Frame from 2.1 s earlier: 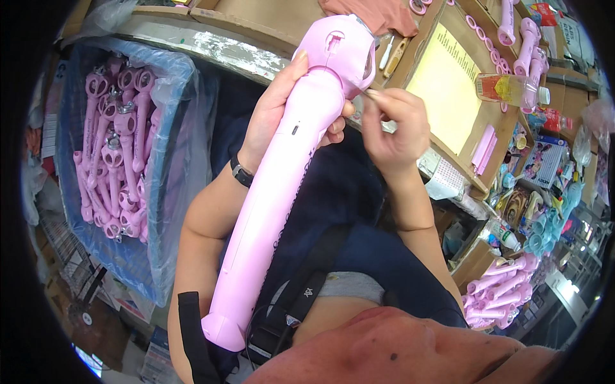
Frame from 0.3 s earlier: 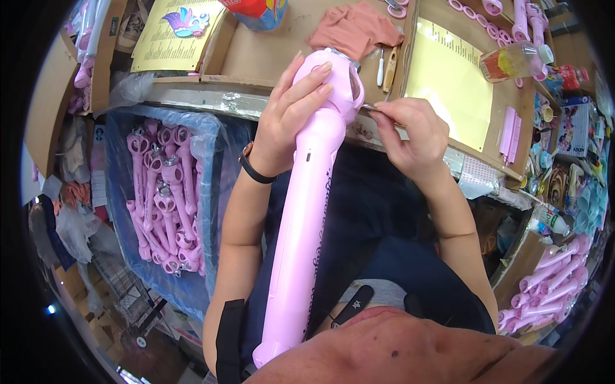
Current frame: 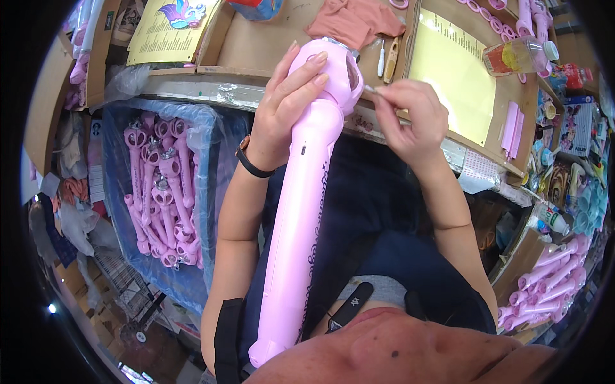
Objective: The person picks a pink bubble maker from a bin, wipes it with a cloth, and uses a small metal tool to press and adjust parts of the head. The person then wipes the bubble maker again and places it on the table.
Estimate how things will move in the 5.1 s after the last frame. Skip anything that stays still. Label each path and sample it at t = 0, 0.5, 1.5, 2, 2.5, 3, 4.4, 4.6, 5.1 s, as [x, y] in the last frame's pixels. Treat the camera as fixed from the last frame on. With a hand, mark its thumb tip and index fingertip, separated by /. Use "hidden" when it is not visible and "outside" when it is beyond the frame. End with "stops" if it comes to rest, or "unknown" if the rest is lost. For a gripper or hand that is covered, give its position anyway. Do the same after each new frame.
small metal blade tool: [371, 90] [381, 83] [355, 108] [354, 111] [351, 111] [353, 105] [364, 91] [357, 99] [375, 93]
right hand: [368, 99]/[379, 94] [374, 90]/[385, 84] [364, 111]/[366, 106] [364, 110]/[363, 104] [363, 111]/[364, 104] [363, 111]/[364, 104] [367, 101]/[371, 92] [367, 98]/[372, 92] [367, 101]/[375, 96]

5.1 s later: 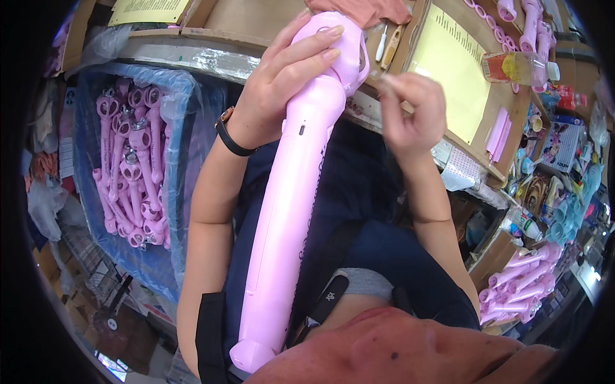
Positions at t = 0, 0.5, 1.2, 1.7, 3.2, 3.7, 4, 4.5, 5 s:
small metal blade tool: [378, 76] [377, 71] [381, 64] [377, 64] [383, 75] [370, 85] [364, 80] [357, 93] [358, 91]
right hand: [366, 84]/[379, 79] [368, 82]/[381, 76] [374, 80]/[383, 75] [371, 80]/[384, 76] [378, 80]/[391, 76] [372, 85]/[380, 82] [372, 86]/[381, 81] [366, 97]/[372, 93] [367, 95]/[372, 92]

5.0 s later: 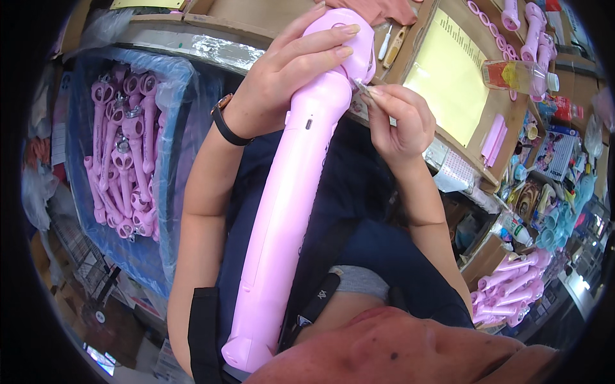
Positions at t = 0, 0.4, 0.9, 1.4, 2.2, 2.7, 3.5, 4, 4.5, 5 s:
pink bubble maker wand: [293, 175] [293, 174] [291, 174] [257, 131] [256, 132] [273, 165] [278, 168] stops
small metal blade tool: [361, 87] [365, 83] [359, 92] [393, 166] [446, 199] [396, 138] [356, 81] [364, 84] [358, 94] [360, 85]
left hand: [337, 79]/[350, 54] [338, 79]/[351, 51] [337, 80]/[350, 52] [327, 79]/[319, 38] [322, 82]/[312, 40] [327, 83]/[338, 54] [329, 87]/[345, 51] [329, 89]/[346, 52] unknown
right hand: [369, 93]/[376, 89] [367, 91]/[378, 88] [365, 96]/[374, 93] [397, 172]/[404, 171] [444, 200]/[439, 200] [390, 141]/[401, 139] [367, 94]/[371, 86] [372, 98]/[377, 91] stops

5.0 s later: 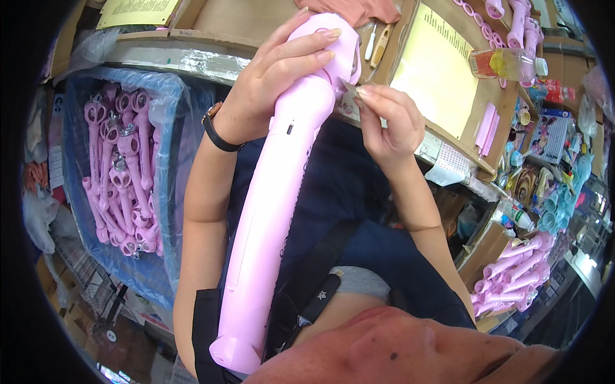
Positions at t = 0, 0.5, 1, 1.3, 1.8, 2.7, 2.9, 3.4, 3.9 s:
pink bubble maker wand: [278, 177] [276, 175] [275, 175] [275, 175] [273, 175] [283, 175] [291, 175] stops
small metal blade tool: [349, 87] [349, 86] [346, 93] [344, 93] [342, 92] [348, 82] [354, 79] [357, 83] [373, 74]
left hand: [319, 92]/[330, 57] [318, 88]/[328, 56] [318, 81]/[326, 57] [318, 83]/[325, 58] [318, 82]/[326, 57] [316, 74]/[327, 41] [322, 79]/[338, 45] [329, 93]/[352, 54] [327, 92]/[351, 53]
right hand: [359, 97]/[364, 93] [356, 101]/[360, 94] [354, 99]/[360, 93] [355, 100]/[360, 94] [353, 99]/[358, 93] [354, 92]/[364, 87] [360, 86]/[370, 80] [365, 86]/[377, 81] [368, 85]/[378, 82]

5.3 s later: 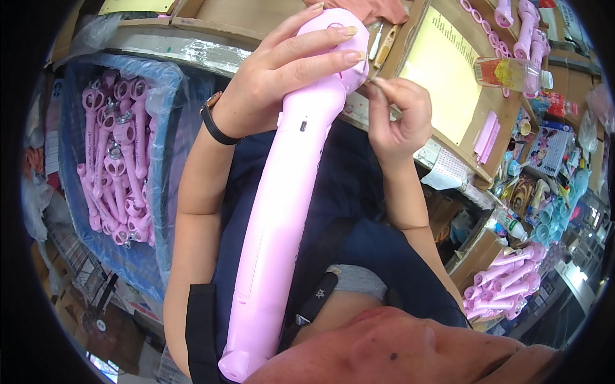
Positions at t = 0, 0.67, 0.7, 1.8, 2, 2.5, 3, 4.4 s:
small metal blade tool: [366, 78] [356, 84] [357, 83] [369, 86] [380, 71] [380, 78] [360, 86] [354, 93]
right hand: [367, 86]/[379, 83] [358, 89]/[372, 88] [359, 89]/[373, 87] [364, 87]/[377, 82] [369, 86]/[379, 80] [374, 80]/[387, 76] [358, 94]/[368, 92] [355, 98]/[368, 94]

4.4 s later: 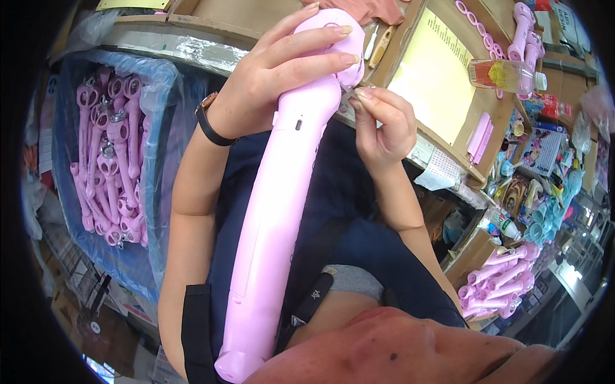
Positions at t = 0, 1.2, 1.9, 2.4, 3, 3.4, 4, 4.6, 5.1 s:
pink bubble maker wand: [285, 174] [280, 175] [255, 132] [222, 108] [218, 91] [195, 106] [176, 119] [197, 110] [203, 105]
salmon-orange cloth: [364, 9] [364, 9] [364, 9] [364, 9] [232, 6] [201, 43] [246, 65] [234, 83] [223, 41]
left hand: [325, 91]/[349, 60] [318, 94]/[350, 59] [253, 92]/[284, 52] [201, 104]/[260, 77] [177, 64]/[235, 49] [142, 97]/[209, 57] [129, 106]/[204, 64] [145, 99]/[226, 61] [156, 77]/[223, 56]
right hand: [350, 97]/[363, 93] [364, 96]/[373, 91] [389, 126]/[390, 124] [399, 104]/[407, 99] [262, 12]/outside [239, 60]/[245, 47] [219, 108]/[214, 94] [238, 89]/[231, 94] [219, 78]/[200, 77]

